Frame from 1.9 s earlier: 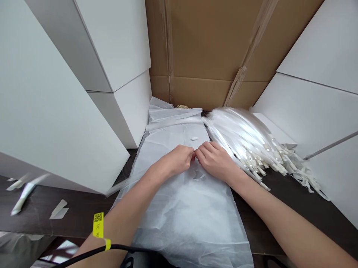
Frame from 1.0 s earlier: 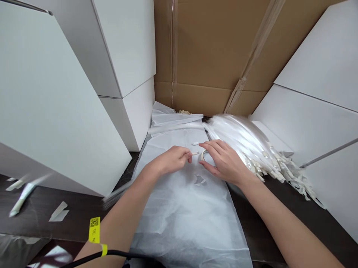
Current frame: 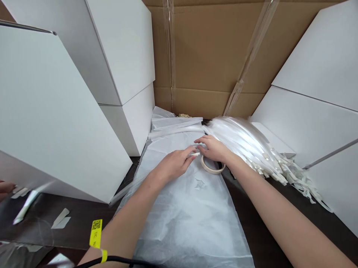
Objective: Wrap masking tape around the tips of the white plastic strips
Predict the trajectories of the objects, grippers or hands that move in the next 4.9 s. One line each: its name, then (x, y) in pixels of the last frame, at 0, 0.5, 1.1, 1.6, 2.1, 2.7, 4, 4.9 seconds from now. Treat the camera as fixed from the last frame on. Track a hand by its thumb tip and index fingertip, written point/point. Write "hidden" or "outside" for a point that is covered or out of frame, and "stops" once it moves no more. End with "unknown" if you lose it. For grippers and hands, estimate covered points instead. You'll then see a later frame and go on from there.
thin bundle of white plastic strips: (140, 182) (148, 176) (151, 172) (152, 175) (152, 172) (153, 174) (157, 182) (156, 180)
small white cap: (199, 144) (206, 154) (204, 158) (204, 158) (202, 160) (202, 159) (210, 153) hidden
left hand: (195, 156)/(197, 155) (196, 156)/(191, 162) (197, 160)/(193, 165) (197, 160)/(195, 164) (196, 162)/(194, 166) (195, 165)/(196, 163) (203, 161)/(199, 164) (203, 173)/(198, 166)
right hand: (200, 146)/(196, 144) (206, 156)/(205, 153) (203, 159)/(201, 156) (202, 160)/(202, 157) (201, 162)/(200, 158) (202, 162)/(201, 158) (212, 150)/(211, 151) (212, 152)/(210, 152)

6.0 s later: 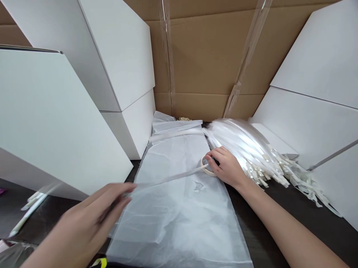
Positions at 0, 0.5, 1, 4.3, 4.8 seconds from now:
purple lighter: hidden hidden hidden (90, 214) (120, 200)
right hand: (208, 156)/(207, 161) (207, 158)/(207, 162) (204, 171)/(202, 162) (209, 156)/(206, 154) (216, 151)/(210, 150)

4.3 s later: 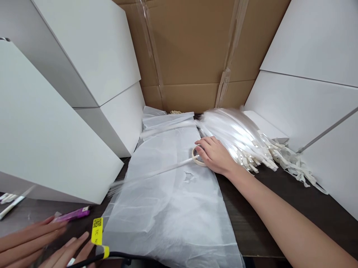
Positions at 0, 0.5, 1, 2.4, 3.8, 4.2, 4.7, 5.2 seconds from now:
purple lighter: (73, 215) (104, 198) (130, 184) (211, 145) (198, 151) stops
thin bundle of white plastic strips: (157, 173) (157, 173) (157, 173) (152, 171) (147, 165) stops
right hand: (197, 147)/(195, 146) (203, 141)/(198, 141) (201, 144)/(193, 147) (208, 135)/(205, 147) (195, 148)/(201, 157) stops

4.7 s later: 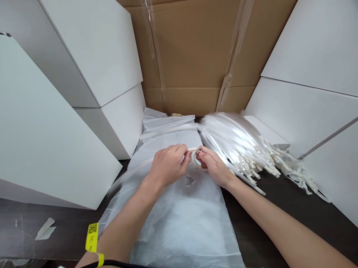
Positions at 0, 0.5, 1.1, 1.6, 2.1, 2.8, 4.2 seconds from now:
masking tape roll: (201, 159) (201, 159) (201, 159) (201, 159) (199, 157) (201, 165) (198, 166)
purple lighter: (200, 155) (200, 155) (200, 156) (185, 186) (190, 188) stops
left hand: (189, 152)/(182, 159) (188, 152)/(182, 159) (188, 152)/(182, 159) (184, 147)/(184, 146) (185, 148)/(186, 151) (189, 157)/(190, 159) (188, 163)/(190, 164)
right hand: (198, 152)/(203, 161) (197, 153)/(201, 162) (197, 152)/(203, 162) (177, 192)/(182, 186) (193, 169)/(194, 167) (207, 168)/(207, 167) (192, 161)/(194, 160)

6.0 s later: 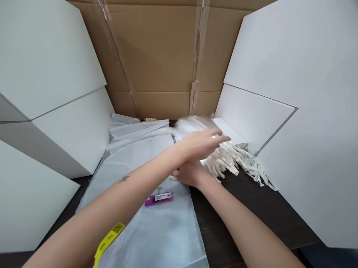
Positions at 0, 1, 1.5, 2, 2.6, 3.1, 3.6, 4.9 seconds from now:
masking tape roll: (175, 176) hidden hidden outside stops
small white cap: hidden (176, 155) (173, 165) (169, 174) (166, 173) stops
right hand: (171, 166)/(167, 154) (173, 156)/(176, 159) (171, 168)/(171, 167) (165, 177)/(166, 176) (164, 162)/(165, 157) (178, 134)/(177, 128) (170, 128)/(172, 126) (171, 128)/(169, 134)

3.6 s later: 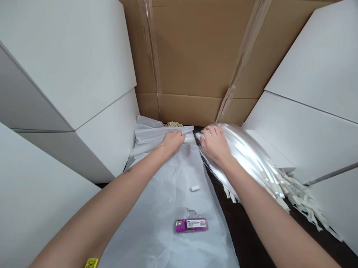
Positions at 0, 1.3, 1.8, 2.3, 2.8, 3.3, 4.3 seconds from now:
loose bunch of white plastic strips: hidden hidden hidden hidden (175, 137) (178, 136) (201, 166)
left hand: (178, 143)/(182, 140) (181, 139)/(178, 141) (181, 138)/(180, 138) (180, 137)/(179, 140) (174, 144)/(177, 139) (179, 136)/(176, 141) (191, 165)/(187, 171)
right hand: (201, 138)/(201, 134) (204, 138)/(199, 144) (202, 139)/(197, 144) (202, 140)/(197, 145) (201, 140)/(197, 145) (195, 133)/(190, 133) (196, 121)/(185, 125)

